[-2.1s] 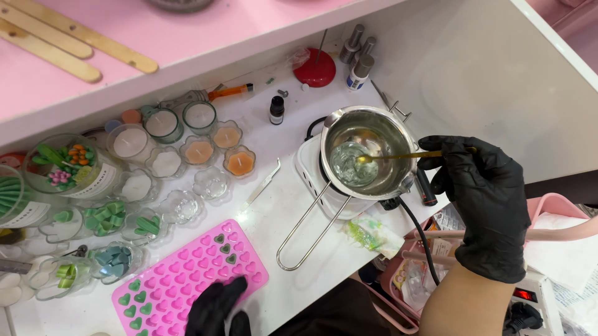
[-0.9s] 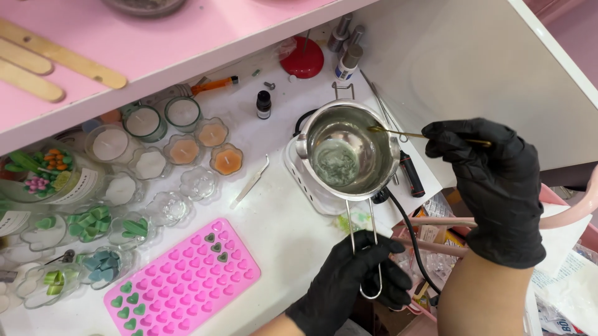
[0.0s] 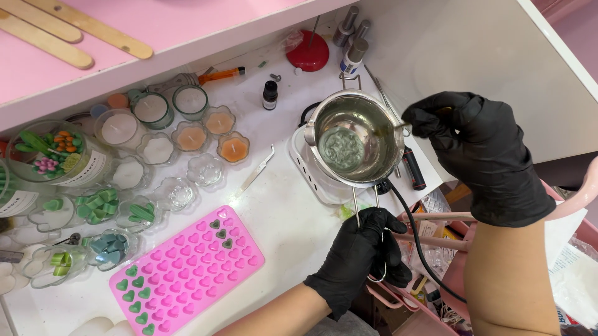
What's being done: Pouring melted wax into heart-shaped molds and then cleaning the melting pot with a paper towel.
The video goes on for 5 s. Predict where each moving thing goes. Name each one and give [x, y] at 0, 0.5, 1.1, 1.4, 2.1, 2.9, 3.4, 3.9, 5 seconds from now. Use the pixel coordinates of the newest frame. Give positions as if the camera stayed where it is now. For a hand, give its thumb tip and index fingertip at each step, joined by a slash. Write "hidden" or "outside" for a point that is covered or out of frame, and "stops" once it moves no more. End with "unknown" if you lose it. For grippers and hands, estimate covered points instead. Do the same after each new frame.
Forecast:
long gold spoon: [419, 121] [413, 110] [415, 123] [415, 129] [414, 120] [420, 134] [419, 133] [418, 148] [413, 145]
left hand: [378, 215]/[399, 232] [380, 217]/[400, 231] [379, 215]/[400, 230] [378, 213]/[398, 230] [377, 213]/[398, 231] [377, 215]/[398, 232] [377, 215]/[398, 233] [377, 218]/[398, 233] [371, 219]/[390, 240]
right hand: [430, 118]/[417, 109] [424, 105]/[411, 101] [426, 118]/[416, 109] [434, 125]/[417, 110] [422, 124]/[414, 110] [429, 123]/[425, 117] [430, 127]/[423, 122] [431, 137]/[424, 130] [428, 148]/[422, 136]

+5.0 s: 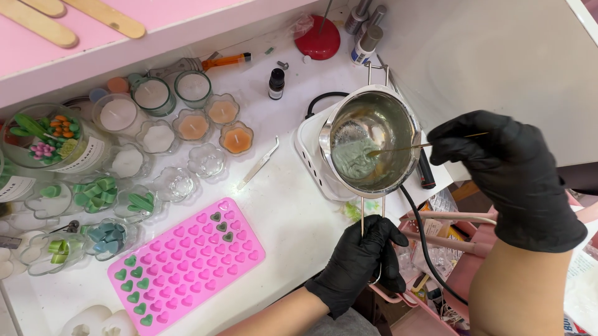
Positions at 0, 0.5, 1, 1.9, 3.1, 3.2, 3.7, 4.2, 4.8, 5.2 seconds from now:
stainless steel melting pot: [372, 141] [366, 138] [370, 138] [378, 148] [388, 159] [387, 160] [386, 162] [279, 188] [163, 239] [160, 246]
long gold spoon: [428, 145] [433, 148] [394, 147] [394, 147] [408, 162] [407, 162] [410, 160] [346, 199] [249, 225] [248, 217]
left hand: [382, 221]/[400, 244] [381, 220]/[399, 241] [377, 219]/[401, 241] [376, 227]/[398, 241] [380, 238]/[405, 257] [380, 237]/[404, 256] [376, 245]/[398, 263] [282, 293]/[302, 297] outside/[214, 331] outside
right hand: [449, 150]/[443, 137] [455, 123]/[446, 127] [486, 152]/[459, 140] [386, 201]/[411, 194] [451, 168]/[449, 151] [452, 168]/[449, 152] [479, 166]/[460, 157] [407, 216]/[380, 203] [272, 230]/[267, 219] [271, 217]/[266, 209]

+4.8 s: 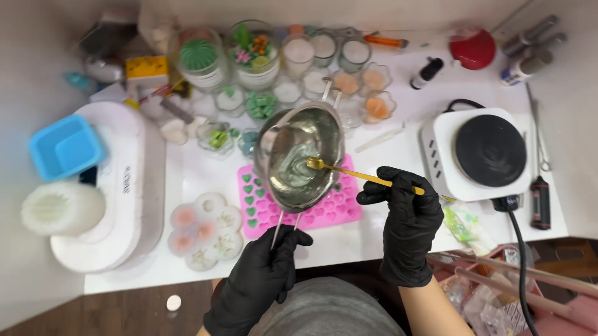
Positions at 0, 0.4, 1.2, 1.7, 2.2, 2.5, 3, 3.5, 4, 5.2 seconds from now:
stainless steel melting pot: [301, 156] [303, 159] [288, 155] [281, 151] [285, 153] [289, 155] [307, 164] [294, 158] [288, 158] [301, 161]
long gold spoon: [366, 177] [358, 174] [382, 189] [384, 198] [383, 201] [383, 188] [357, 178] [376, 186] [385, 195] [368, 179]
left hand: [293, 244]/[308, 244] [294, 239]/[305, 243] [286, 236]/[298, 238] [281, 234]/[295, 236] [285, 234]/[297, 238] [289, 234]/[299, 238] [296, 241]/[305, 245] [290, 234]/[300, 238] [289, 234]/[298, 236] [295, 239]/[302, 241]
right hand: [401, 183]/[394, 175] [392, 178]/[386, 171] [421, 191]/[412, 187] [419, 200]/[412, 197] [413, 206]/[410, 200] [420, 192]/[412, 188] [388, 182]/[384, 175] [410, 186]/[402, 181] [418, 199]/[410, 192] [405, 181]/[395, 176]

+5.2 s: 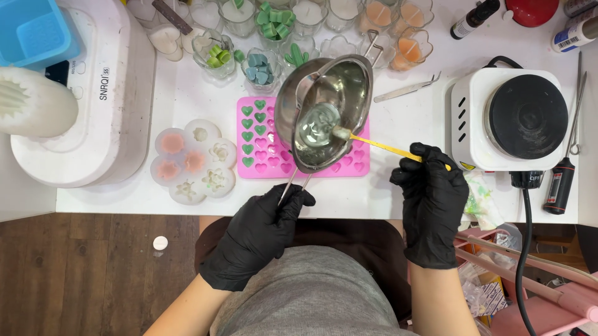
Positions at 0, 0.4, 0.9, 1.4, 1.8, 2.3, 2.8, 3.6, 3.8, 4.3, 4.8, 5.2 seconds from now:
stainless steel melting pot: [325, 113] [311, 104] [312, 105] [334, 117] [330, 116] [312, 105] [314, 104] [342, 125] [342, 126] [315, 107] [311, 103] [316, 107]
long gold spoon: [392, 149] [405, 166] [409, 165] [386, 149] [393, 156] [404, 173] [412, 181] [391, 151] [386, 151] [404, 167] [408, 177] [408, 168]
left hand: [302, 199]/[309, 204] [293, 192]/[299, 192] [294, 193]/[301, 195] [303, 204]/[310, 204] [303, 201]/[310, 204] [294, 192]/[299, 193] [293, 193]/[300, 194] [310, 212]/[314, 209] [311, 211]/[314, 210] [293, 195]/[299, 195] [291, 193]/[297, 193] [295, 195]/[300, 197]
right hand: [437, 158]/[426, 151] [446, 176]/[437, 169] [448, 177]/[443, 169] [420, 159]/[416, 149] [435, 164]/[424, 157] [444, 187]/[440, 176] [447, 192]/[442, 183] [428, 162]/[423, 152] [429, 158]/[416, 151] [447, 176]/[436, 168] [445, 188]/[439, 179] [450, 179]/[442, 172]

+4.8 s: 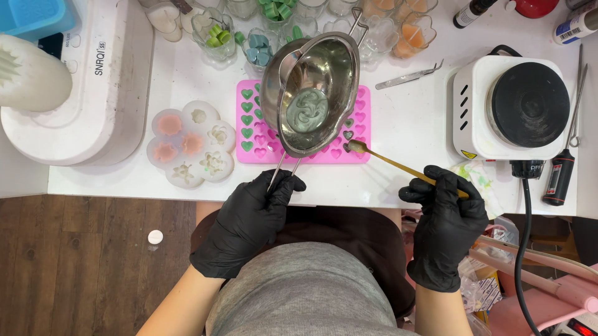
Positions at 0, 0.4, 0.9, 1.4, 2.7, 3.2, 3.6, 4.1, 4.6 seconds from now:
stainless steel melting pot: [312, 94] [317, 98] [349, 121] [327, 104] [321, 97] [333, 104] [312, 87] [320, 91] [352, 98]
long gold spoon: [408, 170] [409, 161] [393, 150] [399, 155] [403, 146] [392, 140] [405, 150] [406, 147] [397, 130]
left hand: [291, 184]/[297, 185] [296, 186]/[300, 189] [313, 208]/[315, 203] [300, 195]/[305, 196] [297, 188]/[301, 186] [303, 194]/[309, 191] [292, 178]/[297, 178] [296, 181]/[302, 180] [315, 189]/[321, 184]
right hand: [446, 181]/[439, 173] [450, 172]/[442, 165] [430, 160]/[426, 150] [442, 166]/[435, 158] [447, 158]/[441, 148] [435, 149]/[427, 142] [445, 161]/[441, 154] [447, 158]/[437, 149] [433, 138]/[428, 130]

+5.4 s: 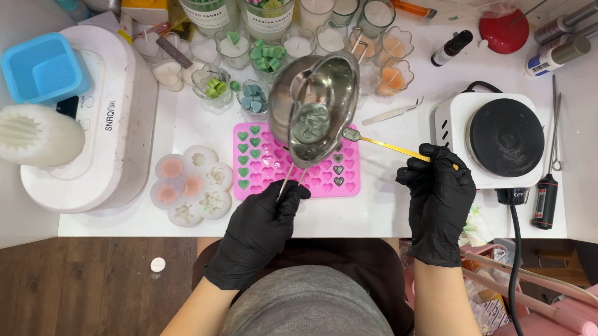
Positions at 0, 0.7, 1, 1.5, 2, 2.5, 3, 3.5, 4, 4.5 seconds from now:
stainless steel melting pot: [315, 107] [309, 103] [309, 104] [318, 107] [335, 113] [312, 103] [310, 101] [313, 106] [330, 114] [339, 120]
long gold spoon: [401, 150] [401, 146] [401, 146] [401, 136] [381, 141] [399, 151] [400, 154] [403, 156] [396, 141] [388, 145]
left hand: [297, 197]/[303, 192] [293, 194]/[300, 191] [293, 194]/[301, 191] [299, 198]/[306, 192] [307, 207]/[314, 196] [296, 194]/[302, 188] [295, 193]/[301, 188] [298, 194]/[304, 190] [308, 202]/[314, 195] [312, 209]/[318, 201]
right hand: [442, 157]/[432, 150] [436, 157]/[434, 149] [435, 158]/[435, 149] [443, 149]/[440, 141] [421, 147]/[413, 140] [440, 158]/[430, 151] [438, 165]/[433, 157] [438, 165]/[435, 158] [437, 153]/[431, 145] [429, 152]/[417, 146]

